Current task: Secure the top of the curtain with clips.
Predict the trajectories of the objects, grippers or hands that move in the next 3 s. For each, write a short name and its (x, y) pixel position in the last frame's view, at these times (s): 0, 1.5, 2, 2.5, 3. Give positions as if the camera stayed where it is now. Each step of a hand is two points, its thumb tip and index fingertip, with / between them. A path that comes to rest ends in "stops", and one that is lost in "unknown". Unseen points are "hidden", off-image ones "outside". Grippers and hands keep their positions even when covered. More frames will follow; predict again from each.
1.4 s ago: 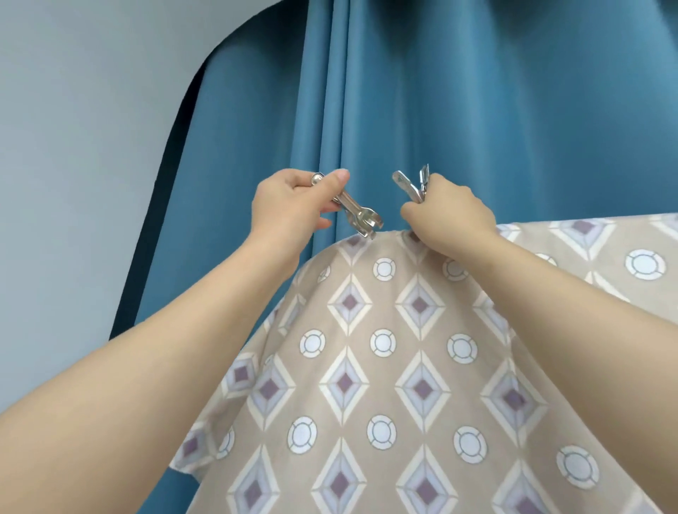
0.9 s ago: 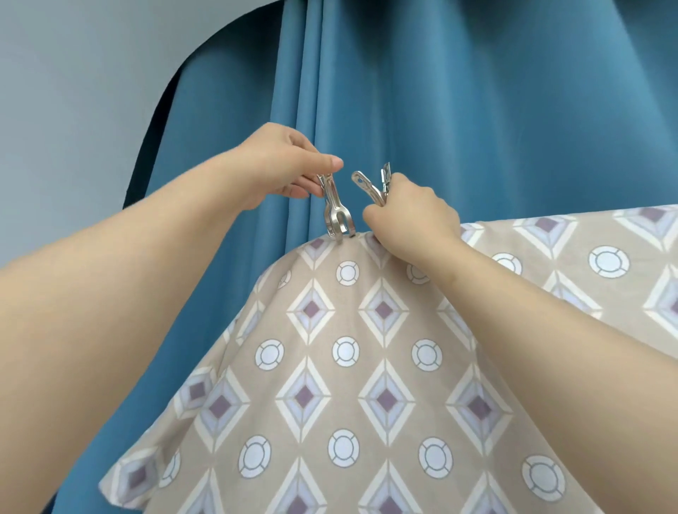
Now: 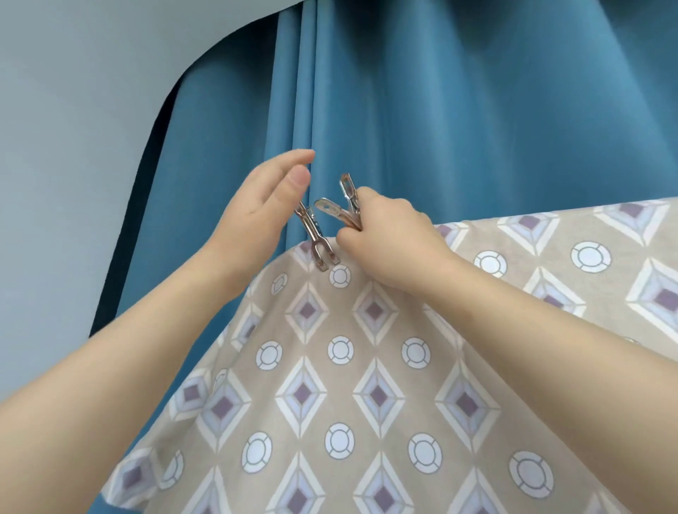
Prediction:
silver metal clip: (346, 210) (209, 295) (239, 304) (241, 304) (250, 305)
left hand: (312, 160)/(321, 141) (199, 262)/(172, 266) (220, 278)/(205, 287) (227, 280)/(226, 290) (271, 293)/(256, 253)
right hand: (347, 221)/(365, 224) (326, 252)/(344, 245) (326, 252)/(342, 241) (321, 254)/(334, 246) (338, 279)/(340, 244)

